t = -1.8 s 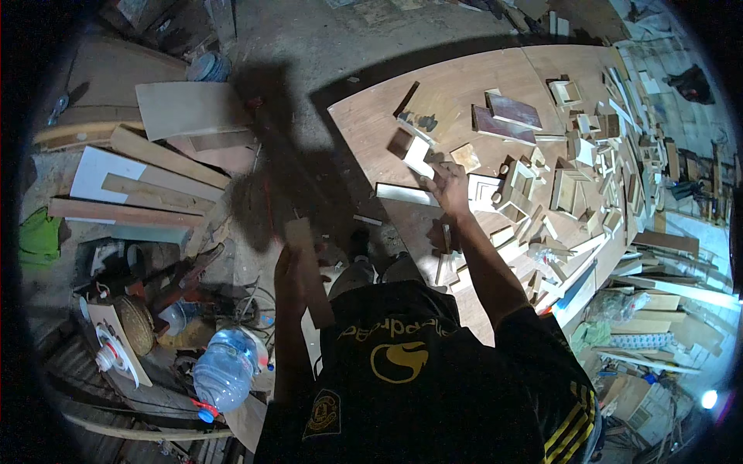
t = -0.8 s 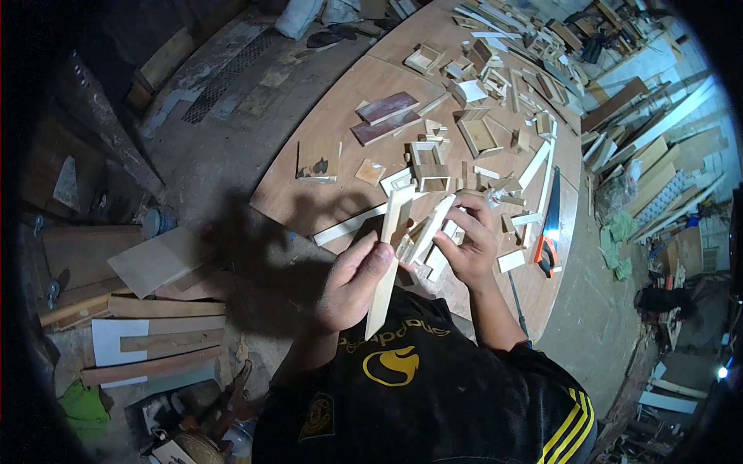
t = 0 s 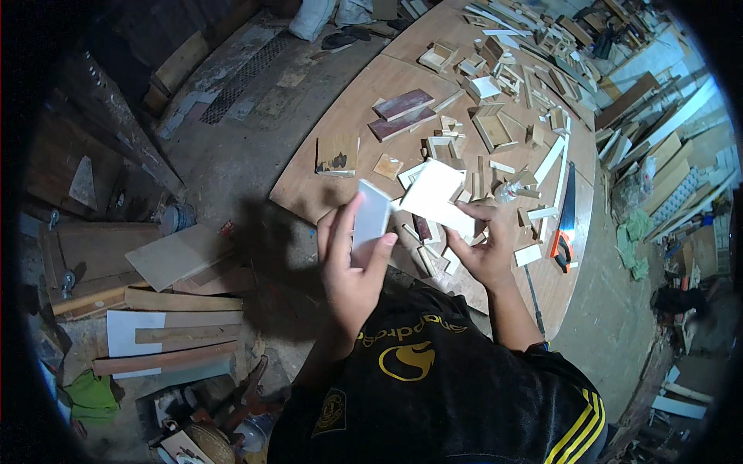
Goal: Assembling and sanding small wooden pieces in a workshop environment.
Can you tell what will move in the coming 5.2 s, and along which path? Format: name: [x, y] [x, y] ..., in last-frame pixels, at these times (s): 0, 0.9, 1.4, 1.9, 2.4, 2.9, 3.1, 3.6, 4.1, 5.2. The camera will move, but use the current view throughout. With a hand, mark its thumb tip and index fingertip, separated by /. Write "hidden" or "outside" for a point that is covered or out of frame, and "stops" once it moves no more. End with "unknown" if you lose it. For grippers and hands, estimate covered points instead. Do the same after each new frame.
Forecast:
flat plywood strip: [370, 226] [495, 257] [533, 274] [548, 275] [544, 269] [538, 273] stops
L-shaped wooden assembly: [437, 200] [512, 265] [541, 291] [559, 290] [559, 288] [559, 284] [556, 284] [552, 284] stops
left hand: [392, 237]/[365, 199] [498, 261]/[501, 236] [535, 283]/[537, 264] [547, 282]/[553, 263] [547, 275]/[546, 254] [534, 281]/[544, 251] [528, 282]/[537, 249] stops
right hand: [449, 230]/[462, 207] [508, 278]/[521, 260] [534, 299]/[547, 284] [550, 301]/[565, 285] [549, 293]/[567, 281] [550, 291]/[567, 277] [547, 291]/[566, 277] stops

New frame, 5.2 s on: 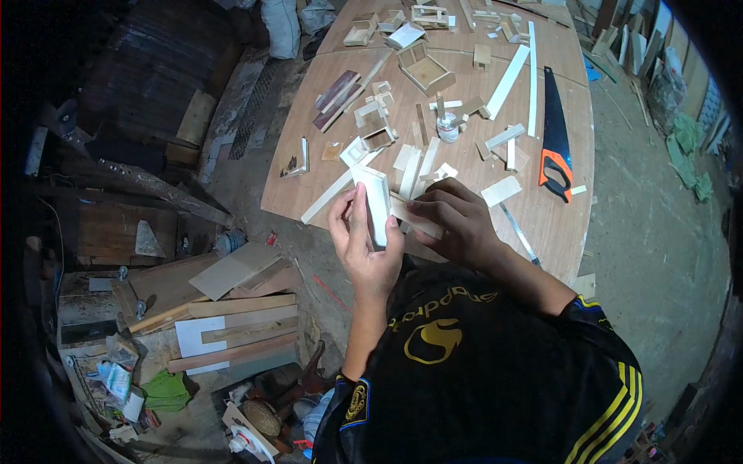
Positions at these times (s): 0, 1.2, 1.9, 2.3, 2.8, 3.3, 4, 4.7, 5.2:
flat plywood strip: [376, 210] [379, 209] [358, 240] [318, 288] [286, 293] [277, 271] [326, 202] [415, 275] [488, 311]
L-shaped wooden assembly: [411, 217] [414, 218] [409, 183] [394, 185] [373, 182] [337, 183] [331, 182] stops
left hand: [388, 223]/[360, 185] [389, 222]/[363, 186] [355, 233]/[328, 206] [314, 284]/[311, 280] [285, 289]/[281, 285] [279, 276]/[276, 274] [320, 218]/[318, 212] [436, 272]/[451, 272] [505, 305]/[511, 301]
right hand: [415, 230]/[415, 206] [415, 230]/[416, 206] [423, 209]/[428, 184] [403, 198]/[405, 184] [384, 191]/[385, 181] [355, 191]/[352, 178] [333, 212]/[325, 193] [449, 290]/[452, 277] [513, 317]/[524, 303]

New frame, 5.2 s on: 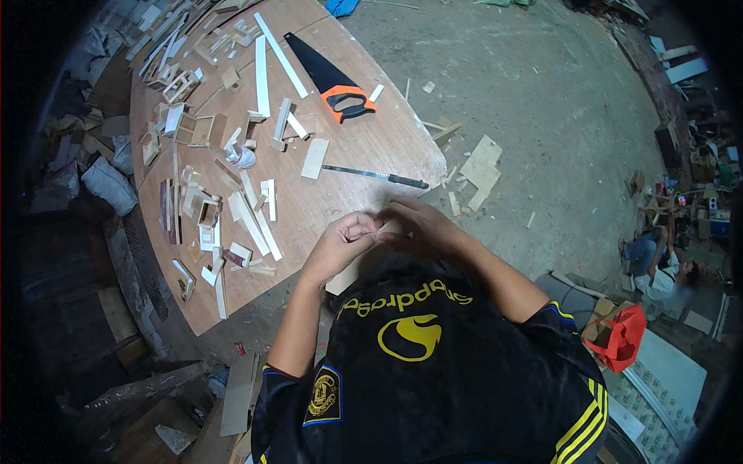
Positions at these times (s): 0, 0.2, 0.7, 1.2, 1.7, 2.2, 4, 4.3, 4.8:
flat plywood strip: [362, 258] [377, 245] [388, 190] [344, 171] [355, 168] [397, 161] [438, 150] stops
thin black-handled saw: [377, 175] [377, 175] [377, 175] [377, 175] [389, 185] [465, 159] [453, 146] [449, 146] [445, 145]
left hand: [374, 239]/[377, 231] [390, 224]/[390, 219] [397, 194]/[393, 171] [344, 188]/[332, 168] [355, 183]/[343, 162] [394, 177]/[386, 155] [434, 163]/[428, 145] stops
right hand: [387, 242]/[383, 223] [400, 224]/[398, 207] [400, 178]/[406, 169] [411, 142]/[407, 149] [406, 193]/[403, 177] [483, 192]/[477, 179] [466, 167]/[452, 147] [464, 167]/[451, 147] [458, 162]/[448, 149]

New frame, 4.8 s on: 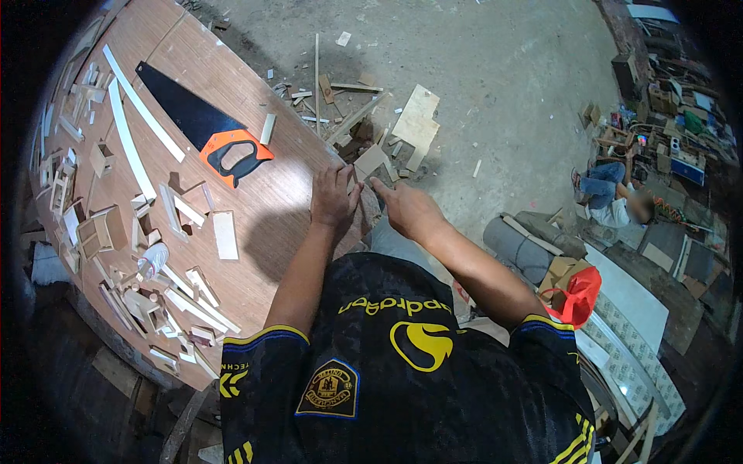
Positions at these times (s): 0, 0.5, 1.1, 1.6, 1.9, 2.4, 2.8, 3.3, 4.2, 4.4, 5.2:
left hand: [360, 185]/[350, 166] [359, 184]/[350, 168] [357, 182]/[351, 165] [355, 182]/[350, 166] [357, 182]/[351, 166] [349, 173]/[341, 166] [339, 158]/[331, 150] [335, 157]/[319, 137] stops
right hand: [391, 201]/[375, 179] [382, 195]/[369, 177] [370, 185]/[368, 176] [368, 184]/[366, 177] [373, 189]/[368, 178] [379, 190]/[367, 171] [373, 185]/[366, 172] [370, 182]/[366, 168] [379, 190]/[372, 177] [377, 187]/[370, 172] [386, 185]/[374, 169]

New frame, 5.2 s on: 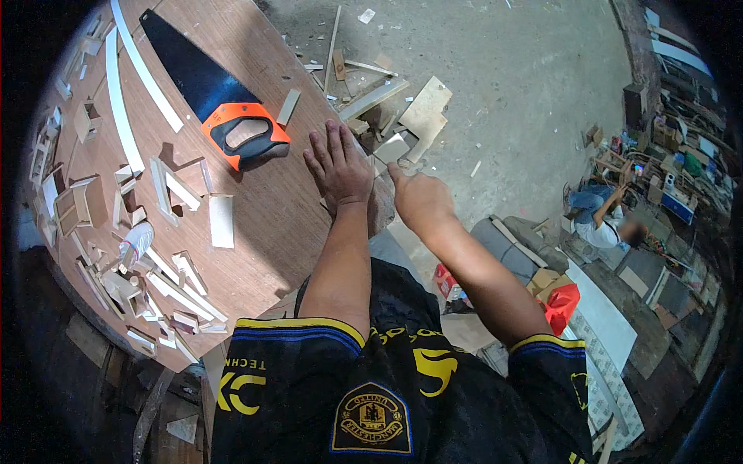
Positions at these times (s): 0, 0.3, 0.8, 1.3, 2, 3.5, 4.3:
left hand: [353, 152]/[341, 125] [353, 151]/[342, 125] [353, 150]/[343, 127] [353, 151]/[343, 127] [352, 152]/[343, 128] [355, 136]/[338, 116] [353, 139]/[338, 119]
right hand: [408, 190]/[395, 168] [410, 197]/[398, 174] [400, 186]/[402, 182] [405, 187]/[392, 169] [410, 186]/[397, 168] [393, 183]/[391, 173] [401, 186]/[398, 175]

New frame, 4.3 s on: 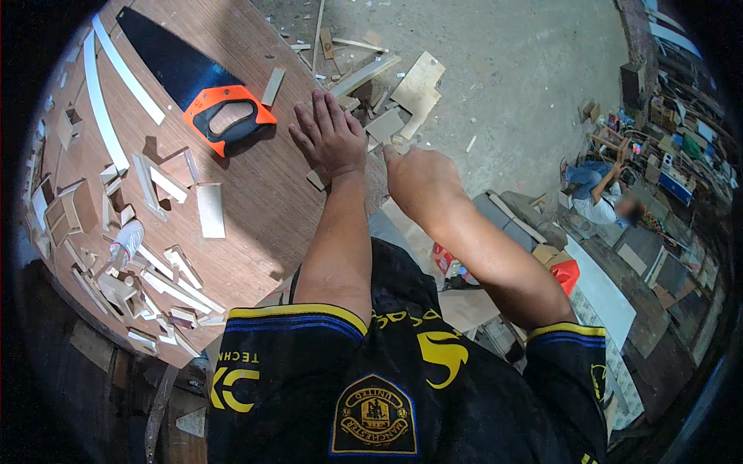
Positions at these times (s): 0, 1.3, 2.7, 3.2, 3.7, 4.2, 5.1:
thin black-handled saw: hidden hidden hidden [389, 144] hidden hidden [417, 156]
right hand: [398, 161]/[394, 150] [395, 159]/[391, 150] [402, 153]/[395, 143] [406, 160]/[398, 150] [401, 154]/[397, 147] [404, 154]/[401, 148] [458, 183]/[452, 179]

